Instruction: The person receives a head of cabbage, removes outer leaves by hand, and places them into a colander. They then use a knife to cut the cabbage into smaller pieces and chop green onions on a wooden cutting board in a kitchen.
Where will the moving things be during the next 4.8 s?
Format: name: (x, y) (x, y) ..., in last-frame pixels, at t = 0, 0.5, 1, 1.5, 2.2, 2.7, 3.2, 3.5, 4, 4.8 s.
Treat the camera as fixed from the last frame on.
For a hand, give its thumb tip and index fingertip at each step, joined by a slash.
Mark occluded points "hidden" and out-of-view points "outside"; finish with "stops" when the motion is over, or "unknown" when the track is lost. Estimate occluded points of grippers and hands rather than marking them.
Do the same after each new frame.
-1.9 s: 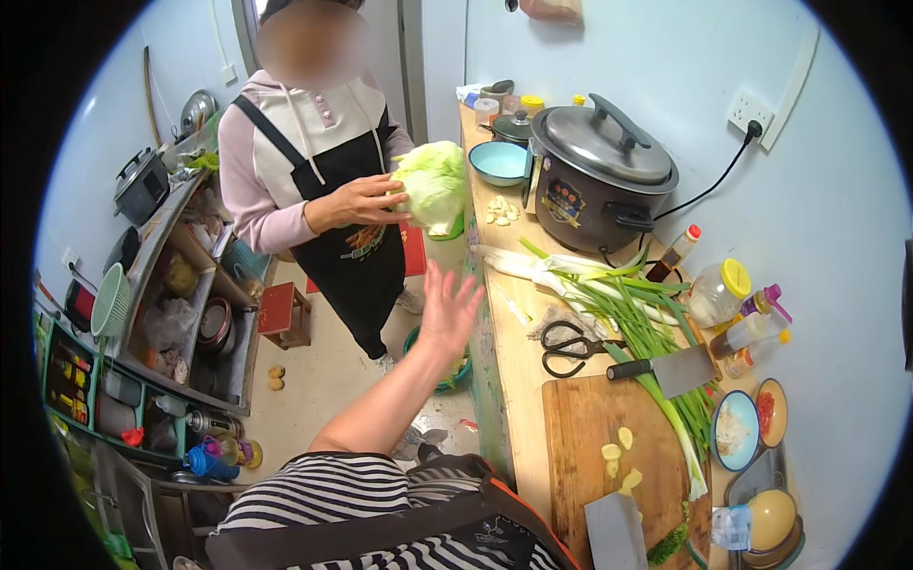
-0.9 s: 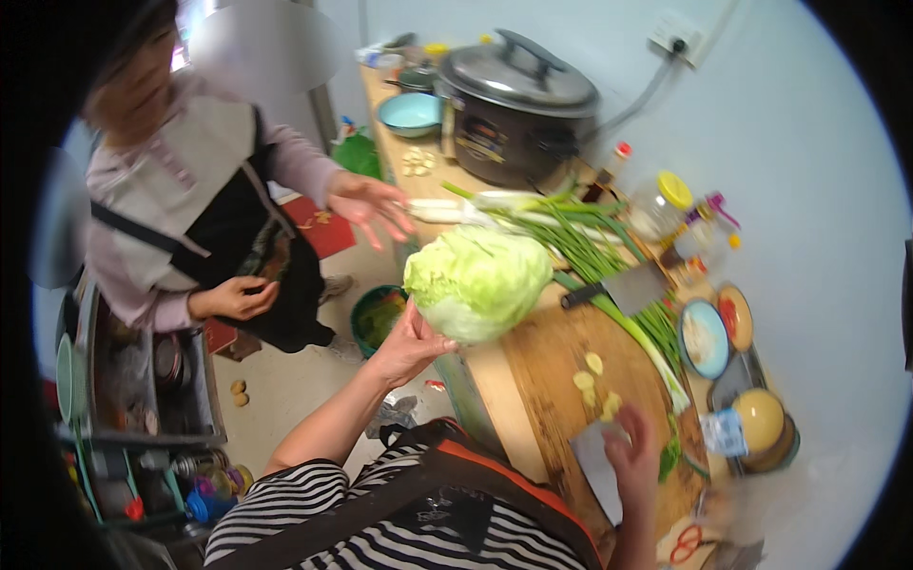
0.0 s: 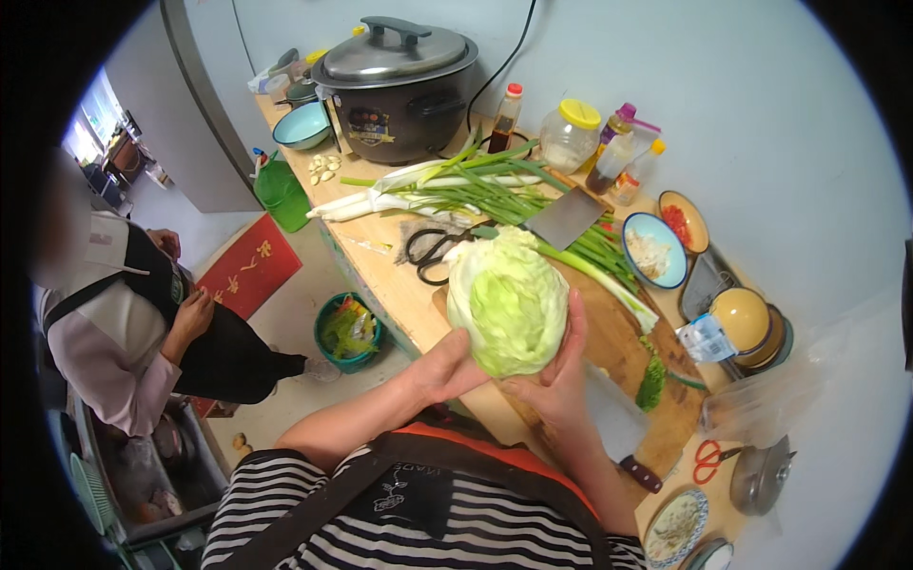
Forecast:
head of green cabbage: (508, 304) (412, 283) (441, 308) (460, 320) (492, 339) (495, 342) (470, 347) (453, 354) (447, 331) (266, 330)
cleaver with red-brown handle: (616, 423) (597, 407) (598, 414) (563, 356) (545, 360) (537, 352) (552, 368) (611, 445) (592, 432) (608, 426)
left hand: (459, 323)/(521, 297) (364, 273)/(435, 269) (416, 321)/(429, 285) (458, 331)/(458, 274) (488, 367)/(474, 303) (492, 372)/(484, 313) (460, 382)/(442, 297) (442, 386)/(433, 314) (418, 374)/(414, 300) (232, 347)/(262, 319)
right hand: (502, 383)/(566, 291) (625, 472)/(634, 444) (638, 473)/(646, 436) (574, 415)/(575, 412) (564, 442)/(576, 436) (565, 425)/(574, 425) (570, 442)/(581, 436) (615, 509)/(636, 495) (606, 490)/(631, 471) (498, 343)/(500, 336)

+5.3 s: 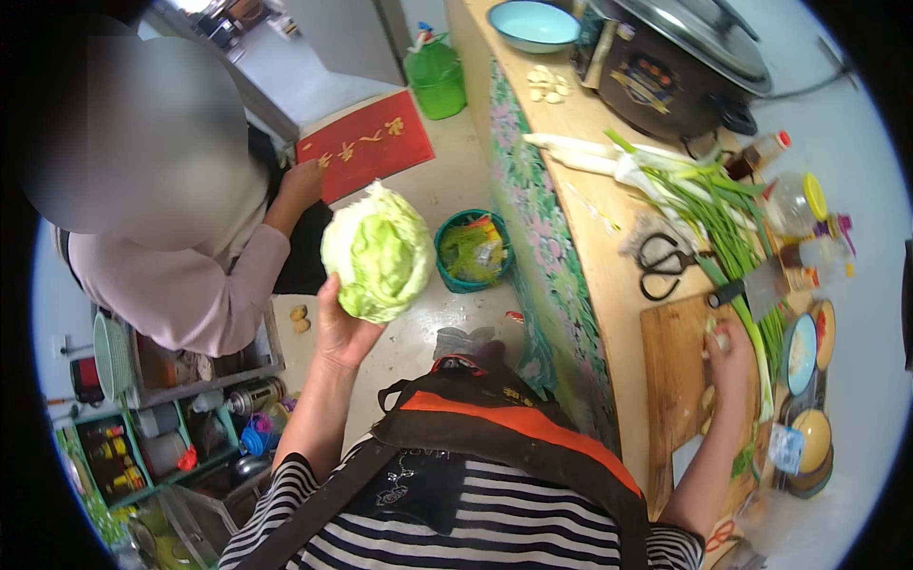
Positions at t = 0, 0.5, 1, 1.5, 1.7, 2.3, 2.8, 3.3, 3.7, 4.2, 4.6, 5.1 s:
head of green cabbage: (377, 255) (382, 276) (540, 298) (691, 368) (704, 383) (696, 342) (714, 333) (702, 325) (665, 275) (686, 336) (683, 354) (692, 343)
bunch of loose cabbage leaves: hidden hidden hidden hidden hidden (723, 383) (736, 371) (728, 370) (734, 376) (761, 368) (731, 372) (721, 374)
pale cabbage stem trimming: (716, 338) (655, 324) hidden hidden hidden hidden hidden hidden hidden hidden hidden hidden
left hand: (332, 275)/(370, 243) (343, 292)/(377, 268) (505, 357)/(506, 232) (687, 377)/(683, 308) (704, 391)/(701, 322) (692, 318)/(694, 307) (715, 344)/(708, 275) (695, 296)/(697, 281) (651, 256)/(684, 279) (701, 281)/(702, 303) (713, 313)/(698, 326) (689, 357)/(726, 324)
right hand: (712, 337)/(720, 332) (652, 323)/(657, 305) (579, 353)/(590, 250) (679, 415)/(727, 369) (718, 425)/(737, 388) (733, 389)/(732, 380) (726, 364)/(739, 338) (740, 372)/(745, 358) (750, 382)/(752, 374) (772, 376)/(772, 365) (714, 378)/(738, 350) (712, 367)/(733, 354)

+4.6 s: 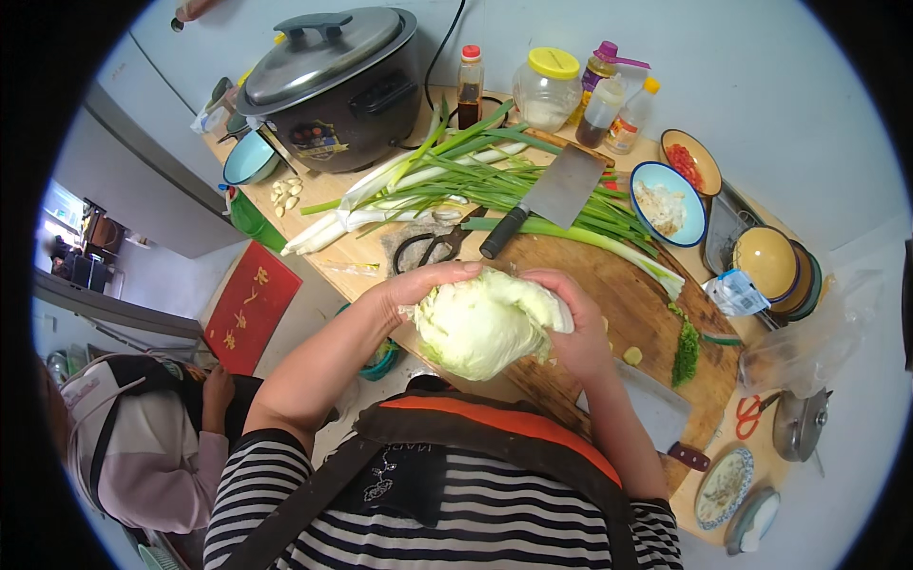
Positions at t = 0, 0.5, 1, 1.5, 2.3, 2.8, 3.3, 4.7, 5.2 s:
head of green cabbage: (475, 325) (482, 307) (489, 303) (477, 292) (452, 278) (453, 288) (442, 249) (494, 290) (474, 282)
bunch of loose cabbage leaves: (536, 302) (540, 309) (548, 312) (549, 316) (535, 285) (541, 291) (564, 284) (660, 266) (624, 265)
left hand: (476, 269)/(498, 282) (486, 322)/(520, 259) (483, 314)/(456, 290) (456, 308)/(446, 255) (419, 299)/(427, 250) (409, 302)/(435, 253) (380, 251)/(446, 229) (510, 273)/(518, 256) (471, 236)/(474, 244)
right hand: (520, 322)/(526, 277) (526, 309)/(535, 282) (526, 313)/(536, 275) (536, 304)/(553, 272) (525, 286)/(534, 260) (537, 290)/(541, 261) (565, 284)/(578, 255) (700, 288)/(705, 271) (656, 287)/(668, 267)

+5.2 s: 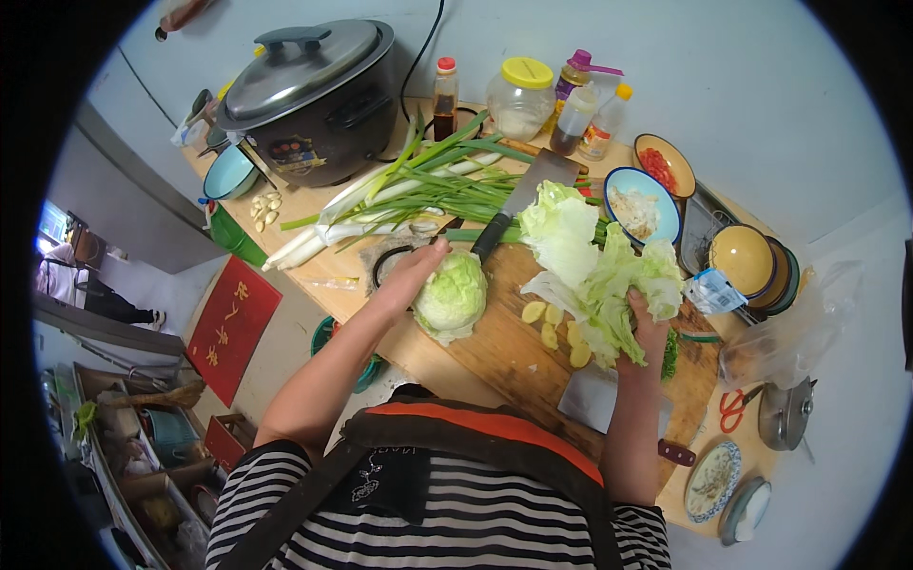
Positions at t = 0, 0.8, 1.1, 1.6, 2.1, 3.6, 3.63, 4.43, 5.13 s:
head of green cabbage: (452, 294) (485, 332) stops
bunch of loose cabbage leaves: (599, 271) (550, 251) (540, 243) (526, 232) (556, 271) (554, 263) (555, 263) (632, 268) (638, 249)
left hand: (448, 248)/(452, 255) (522, 232)/(488, 210) (495, 223)/(520, 215) (515, 234)/(508, 193) (530, 267)/(539, 240) (516, 225)/(522, 220) (513, 224)/(519, 219) (428, 204)/(439, 193) (567, 249)/(575, 250)
right hand: (632, 291)/(643, 270) (602, 259)/(582, 243) (574, 253)/(581, 232) (571, 248)/(563, 230) (592, 231)/(585, 213) (592, 250)/(602, 237) (595, 250)/(605, 236) (680, 265)/(677, 254) (683, 244)/(697, 238)

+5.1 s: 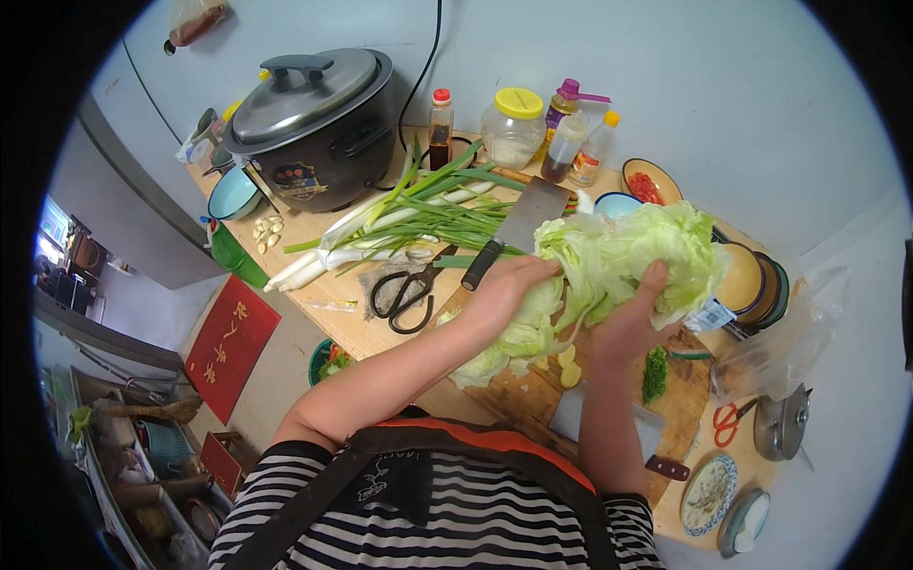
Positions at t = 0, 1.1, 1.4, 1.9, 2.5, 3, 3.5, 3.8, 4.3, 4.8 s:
bunch of loose cabbage leaves: (621, 271) (616, 275) (608, 275) (620, 279) (613, 266) (591, 281) (513, 286) (525, 259) (515, 239) (525, 247)
left hand: (553, 273)/(561, 273) (558, 281)/(552, 279) (558, 298)/(550, 275) (508, 286)/(520, 269) (568, 293)/(552, 245) (533, 303)/(538, 265) (498, 273)/(514, 241) (510, 248)/(510, 211) (507, 265)/(508, 237) (500, 253)/(502, 238)
right hand: (662, 263)/(679, 257) (664, 270)/(662, 252) (649, 268)/(638, 247) (678, 276)/(670, 263) (633, 261)/(648, 247) (601, 265)/(619, 244) (678, 275)/(690, 260) (655, 272)/(675, 258) (502, 303)/(561, 217) (523, 314)/(520, 239)

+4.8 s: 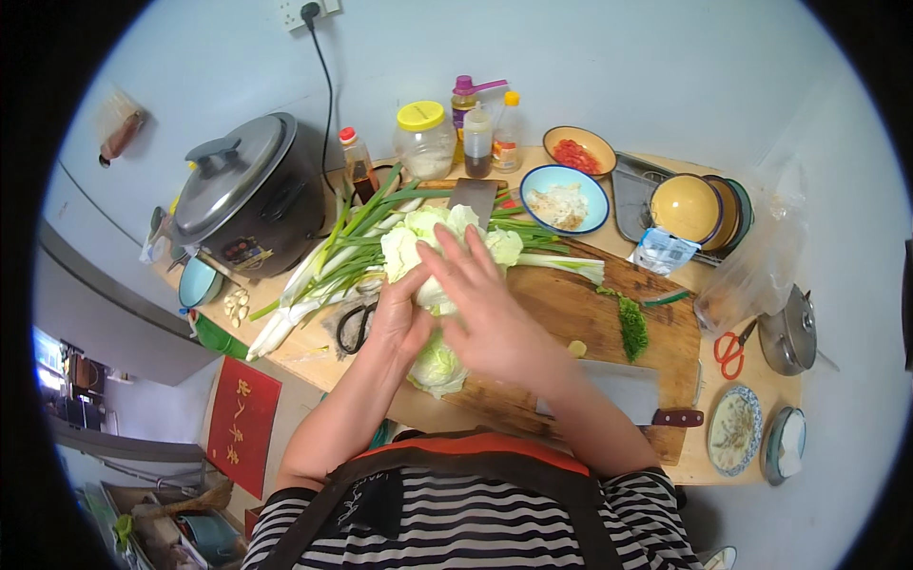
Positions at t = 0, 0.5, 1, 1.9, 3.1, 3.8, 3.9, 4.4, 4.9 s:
bunch of loose cabbage leaves: (445, 249) (402, 245) (351, 269) (308, 460) outside outside outside outside outside
small cabbage leaf scrap: hidden (505, 322) (514, 320) (283, 464) hidden hidden hidden hidden hidden
left hand: (428, 262)/(432, 248) (363, 238)/(375, 221) (309, 269)/(328, 244) (283, 453)/(273, 425) outside unknown
right hand: (458, 313)/(426, 244) (543, 282)/(537, 270) (524, 308)/(516, 302) (289, 453)/(278, 454) (290, 490)/(292, 486) unknown

